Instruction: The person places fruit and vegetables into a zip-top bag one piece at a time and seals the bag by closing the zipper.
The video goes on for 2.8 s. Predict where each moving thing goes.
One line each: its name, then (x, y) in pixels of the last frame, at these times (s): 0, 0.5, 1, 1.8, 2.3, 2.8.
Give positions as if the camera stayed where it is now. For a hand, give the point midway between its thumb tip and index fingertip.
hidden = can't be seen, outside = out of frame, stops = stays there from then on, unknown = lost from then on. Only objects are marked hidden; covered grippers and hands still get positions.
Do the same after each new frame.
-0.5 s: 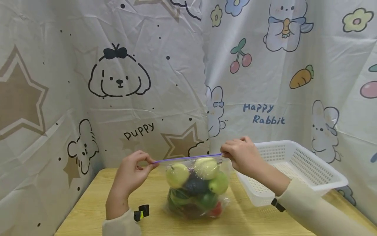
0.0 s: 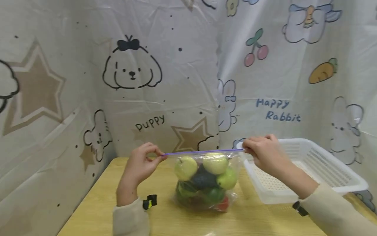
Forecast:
clear zip-top bag of fruit and vegetables: (204, 179) (206, 177) (204, 177) (202, 174) (206, 174) (207, 167)
left hand: (162, 157) (165, 154) (181, 174) (181, 161) (190, 167) (196, 163)
right hand: (237, 149) (240, 147) (224, 166) (211, 174) (214, 179) (217, 169)

